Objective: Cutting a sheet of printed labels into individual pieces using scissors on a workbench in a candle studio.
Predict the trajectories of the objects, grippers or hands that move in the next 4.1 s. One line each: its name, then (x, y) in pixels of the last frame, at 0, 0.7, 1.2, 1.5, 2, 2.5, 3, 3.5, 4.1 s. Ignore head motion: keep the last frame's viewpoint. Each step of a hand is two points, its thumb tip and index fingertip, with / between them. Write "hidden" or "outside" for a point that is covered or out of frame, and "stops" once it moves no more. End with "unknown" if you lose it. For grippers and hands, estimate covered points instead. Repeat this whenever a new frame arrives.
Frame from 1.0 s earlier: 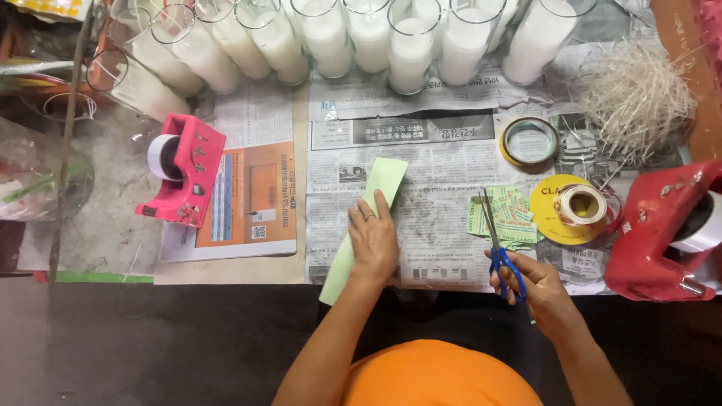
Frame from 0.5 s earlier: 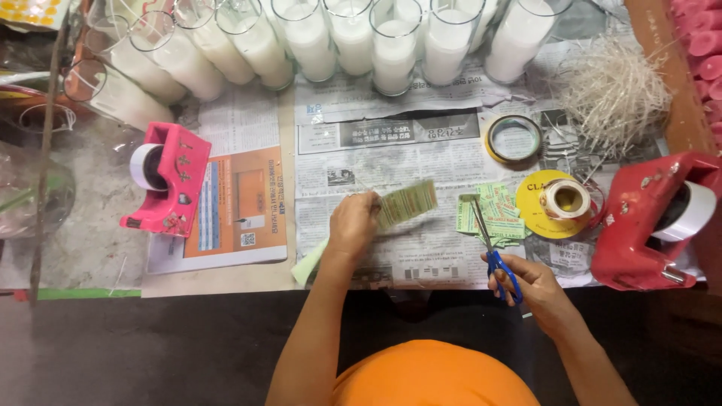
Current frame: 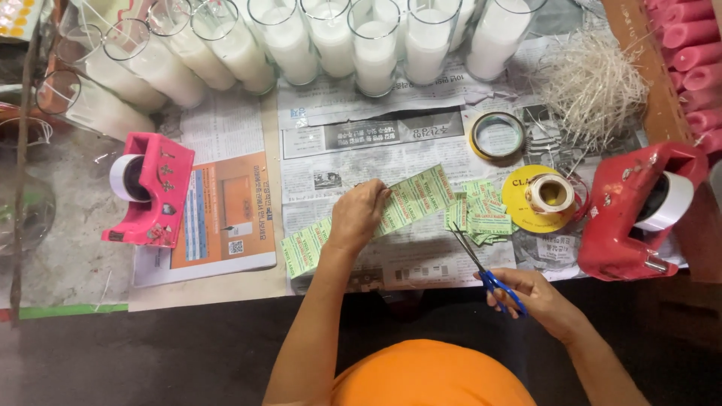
blue-handled scissors: (484, 273) (476, 247) (478, 243) (479, 242) (487, 242) (486, 237) (481, 250) (478, 233) (480, 233)
green printed label strip: (370, 219) (391, 228) (399, 233) (399, 238) (406, 235) (404, 225) (387, 200) (402, 205) (405, 205)
left hand: (388, 193)/(383, 203) (413, 201)/(407, 206) (422, 207)/(417, 210) (425, 208)/(422, 215) (434, 223)/(422, 217) (355, 228)/(349, 217) (330, 218)/(325, 211) (345, 218)/(343, 212) (349, 221)/(344, 216)
right hand: (496, 290)/(476, 277) (487, 266)/(474, 253) (488, 263)/(476, 251) (486, 265)/(475, 250) (488, 256)/(481, 246) (488, 249)/(482, 244) (492, 269)/(478, 265) (489, 251)/(476, 242) (486, 251)/(477, 241)

